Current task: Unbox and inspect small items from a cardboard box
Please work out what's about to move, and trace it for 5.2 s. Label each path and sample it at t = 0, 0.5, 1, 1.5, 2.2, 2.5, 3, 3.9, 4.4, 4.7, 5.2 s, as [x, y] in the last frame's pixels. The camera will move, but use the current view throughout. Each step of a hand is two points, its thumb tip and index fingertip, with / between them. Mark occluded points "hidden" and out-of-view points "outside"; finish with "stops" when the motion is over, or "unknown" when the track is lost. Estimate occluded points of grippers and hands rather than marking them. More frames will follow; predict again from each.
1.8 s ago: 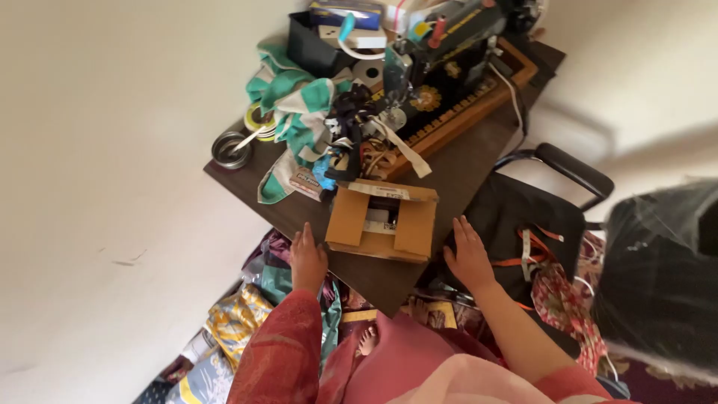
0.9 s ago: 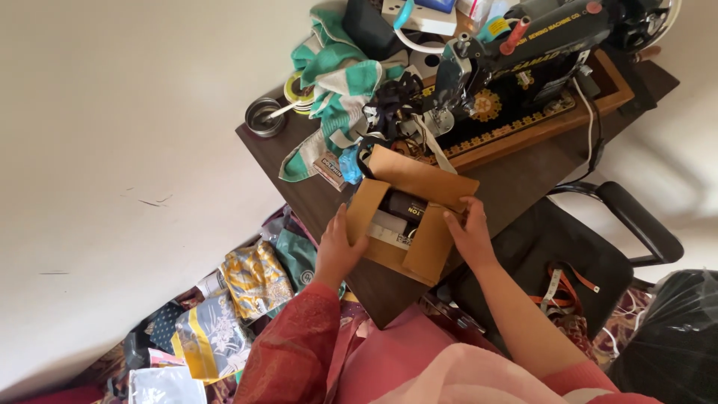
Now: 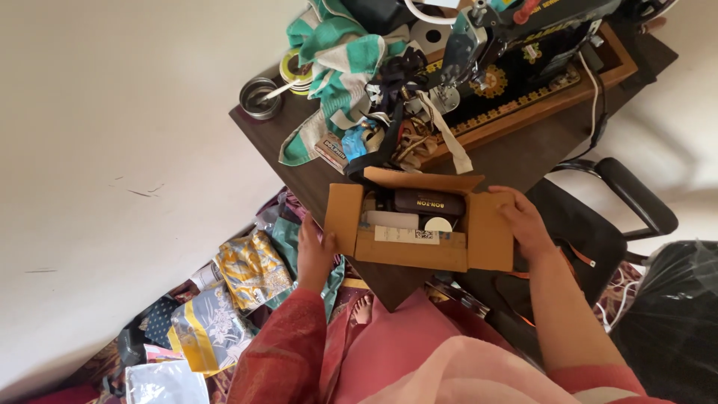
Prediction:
brown cardboard box: [413, 224] [408, 224] [412, 226] [414, 243] [416, 234] [419, 240] [413, 248] stops
clear phone case: hidden hidden hidden hidden hidden hidden hidden [490, 209] [479, 204] [424, 223] [402, 248]
white rectangular card: [392, 220] [392, 220] [392, 220] [392, 220] [392, 220] [392, 220] [390, 228] [381, 211] [367, 218] [360, 214] [371, 217]
left hand: [333, 239]/[309, 214] [376, 234]/[368, 223] [375, 235]/[364, 224] [375, 290]/[372, 261] [382, 270]/[373, 267] [382, 273]/[373, 263] [377, 254]/[377, 236] [372, 222]/[373, 216] [362, 221]/[365, 218] [354, 219]/[360, 224] [365, 223]/[366, 224]
right hand: [496, 207]/[488, 190] [473, 216]/[475, 195] [452, 239]/[445, 225] [447, 277]/[446, 248] [445, 270]/[454, 264] [446, 262]/[448, 252] [423, 250]/[423, 241] [504, 217]/[506, 205] [495, 211]/[496, 201] [436, 235]/[434, 221] [414, 220]/[401, 224]

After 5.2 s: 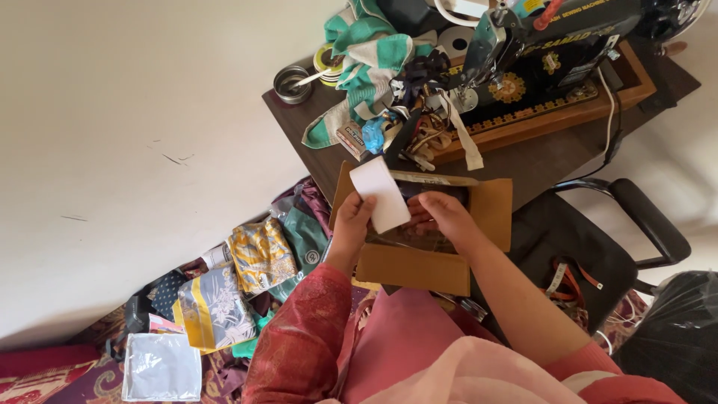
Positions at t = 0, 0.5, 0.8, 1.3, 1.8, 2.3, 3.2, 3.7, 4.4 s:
clear phone case: [406, 222] [411, 229] [428, 234] hidden hidden hidden hidden hidden hidden
white rectangular card: [380, 194] [428, 191] [552, 164] [502, 173] stops
small orange jar: hidden hidden hidden hidden [449, 211] [439, 227] [444, 232] [446, 232] [476, 239]
round silver jar lid: [442, 218] [442, 218] [442, 218] [445, 219] [441, 208] [425, 223] [428, 227] [428, 230] [411, 238]
left hand: [374, 196]/[376, 198] [393, 207]/[397, 203] [419, 224]/[420, 213] [447, 231]/[437, 208] [447, 219]/[435, 191] [433, 248]/[427, 199] [421, 231]/[425, 207] [437, 247]/[428, 207] [401, 221]/[428, 225]
right hand: [420, 195]/[408, 202] [448, 204]/[450, 198] [557, 184]/[560, 181] [506, 192]/[507, 185] [544, 190]/[539, 183] [436, 249]/[442, 201] [438, 249]/[443, 215] [444, 251]/[449, 223] [502, 242]/[474, 204]

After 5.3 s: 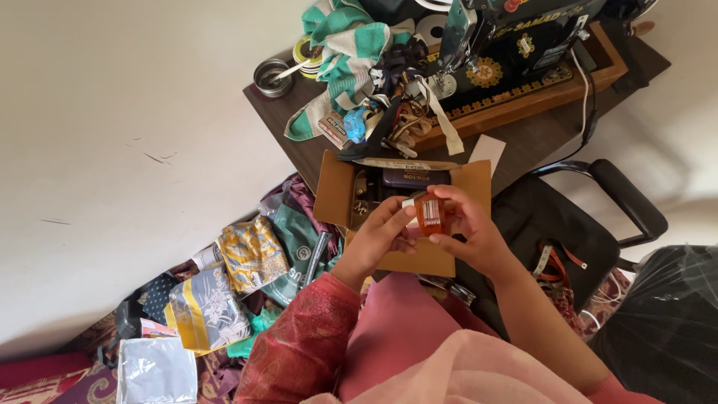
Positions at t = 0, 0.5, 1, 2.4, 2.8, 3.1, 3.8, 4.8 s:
small orange jar: [431, 213] [441, 214] [438, 214] [394, 230] [355, 249] [328, 255] [241, 243] [192, 227]
round silver jar lid: [409, 212] [423, 211] [421, 210] [400, 225] [357, 241] [328, 248] [239, 237] [189, 223]
small steel bowl: [273, 77] [273, 77] [273, 77] [273, 77] [273, 77] [273, 77] [273, 77] [238, 104]
white-handled brush: [292, 70] [292, 70] [292, 70] [292, 70] [292, 70] [292, 70] [292, 70] [247, 76]
left hand: [413, 207]/[418, 204] [430, 233]/[424, 183] [427, 221]/[417, 184] [410, 241]/[381, 189] [364, 272]/[343, 222] [344, 271]/[315, 230] [263, 245]/[230, 232] [210, 222]/[194, 208]
right hand: [428, 240]/[436, 192] [437, 240]/[444, 196] [427, 239]/[440, 195] [408, 238]/[403, 203] [366, 241]/[358, 219] [337, 246]/[327, 227] [277, 86]/[286, 95] [240, 96]/[247, 88]

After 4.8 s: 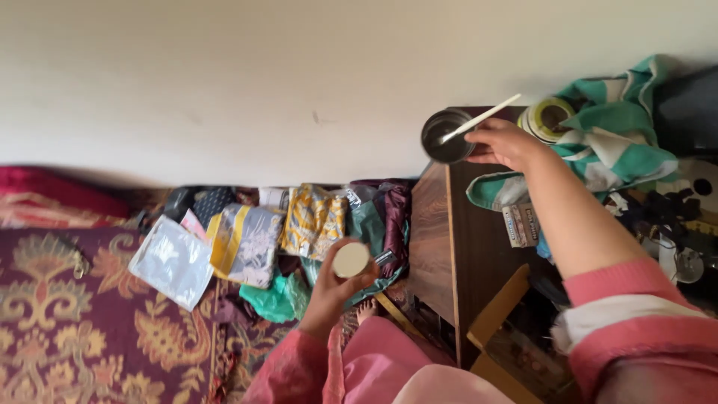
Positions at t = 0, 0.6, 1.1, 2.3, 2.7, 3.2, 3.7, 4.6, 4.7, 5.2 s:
small orange jar: [351, 266] outside outside outside outside outside outside outside outside outside
round silver jar lid: [350, 259] outside outside outside outside outside outside outside outside outside
small steel bowl: [448, 136] outside outside outside outside outside outside outside outside outside
white-handled brush: [480, 118] [330, 374] outside outside outside outside outside outside outside outside
left hand: [376, 280]/[359, 242] outside outside outside outside outside outside outside outside outside
right hand: [462, 136]/[470, 129] [338, 393]/[324, 365] outside outside outside outside outside outside outside outside

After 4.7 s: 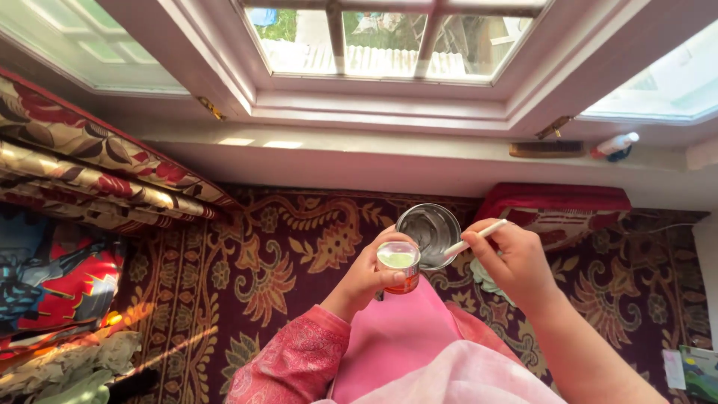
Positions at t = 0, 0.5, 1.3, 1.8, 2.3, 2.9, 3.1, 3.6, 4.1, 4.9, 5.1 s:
small orange jar: [399, 275] [412, 211] [412, 169] [393, 150] [385, 147] [370, 137] [360, 138] [370, 153] [389, 148] stops
round silver jar lid: [397, 255] [409, 189] [410, 149] [391, 129] [383, 127] [367, 120] [358, 130] [371, 147] [390, 143] stops
small steel bowl: [429, 236] [448, 169] [451, 125] [432, 105] [424, 103] [418, 111] [420, 127] [421, 147] stops
white-handled brush: [471, 238] [504, 165] [504, 107] [490, 95] [472, 94] [452, 117] [445, 137] [437, 158] stops
left hand: [402, 277]/[411, 244] [416, 205]/[428, 180] [410, 157]/[425, 139] [391, 135]/[411, 121] [380, 134]/[401, 119] [371, 128]/[380, 110] [373, 135]/[360, 119] [380, 155]/[370, 136] [398, 150]/[386, 133] [386, 158]/[369, 145] [384, 161]/[368, 149]
right hand: [471, 231]/[467, 237] [502, 163]/[495, 166] [518, 111]/[510, 110] [503, 94]/[496, 99] [480, 95]/[469, 88] [433, 117]/[429, 105] [429, 135]/[431, 129] [424, 154]/[433, 155] [419, 156]/[437, 155] [422, 157]/[433, 159] [424, 159]/[433, 160]

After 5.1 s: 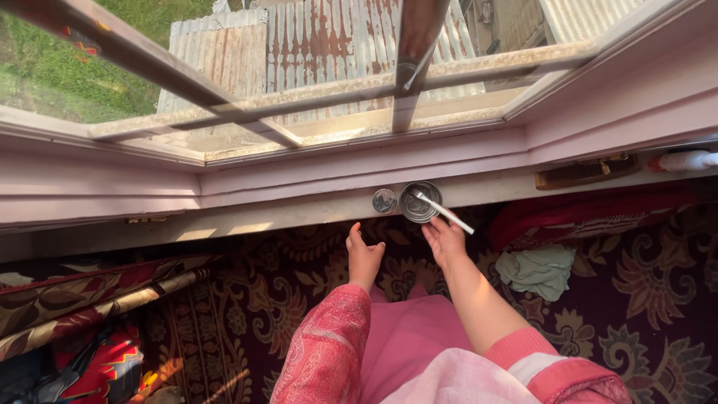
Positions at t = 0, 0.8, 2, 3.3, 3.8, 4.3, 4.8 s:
white-handled brush: [442, 211] [440, 195] [440, 195] hidden hidden hidden hidden
left hand: [380, 244]/[357, 226] [383, 254]/[360, 234] outside outside outside outside outside
right hand: [431, 216]/[443, 208] [447, 213]/[457, 205] outside outside outside outside outside

